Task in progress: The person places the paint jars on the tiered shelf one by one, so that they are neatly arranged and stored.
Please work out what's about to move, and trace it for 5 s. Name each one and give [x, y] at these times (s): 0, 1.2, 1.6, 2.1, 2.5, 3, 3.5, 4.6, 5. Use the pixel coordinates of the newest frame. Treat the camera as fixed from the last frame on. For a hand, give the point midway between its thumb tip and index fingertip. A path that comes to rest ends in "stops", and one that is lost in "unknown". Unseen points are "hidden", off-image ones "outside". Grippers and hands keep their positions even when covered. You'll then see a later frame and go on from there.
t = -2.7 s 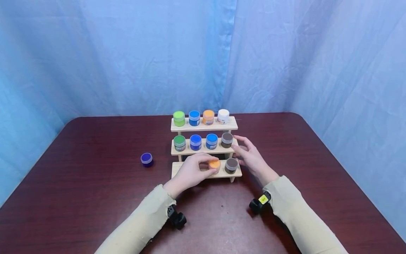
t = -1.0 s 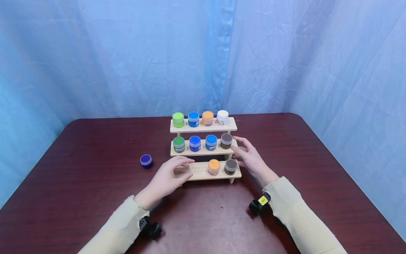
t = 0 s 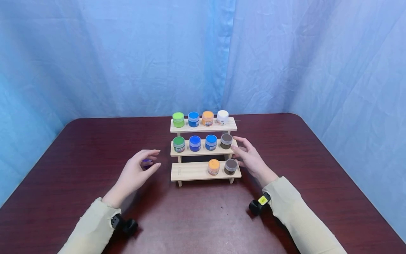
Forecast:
dark purple paint jar: [147, 162] [147, 162] [147, 162] [146, 161] [146, 161] [146, 161] [145, 157] [179, 157] [188, 159]
left hand: [165, 157] [154, 154] [154, 155] [154, 156] [152, 158] [152, 158] [149, 153] [183, 155] [193, 158]

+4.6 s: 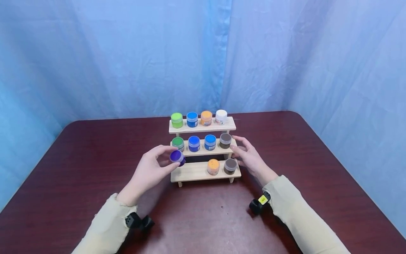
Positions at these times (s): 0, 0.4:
dark purple paint jar: [178, 158] [187, 160]
left hand: [182, 156] [193, 158]

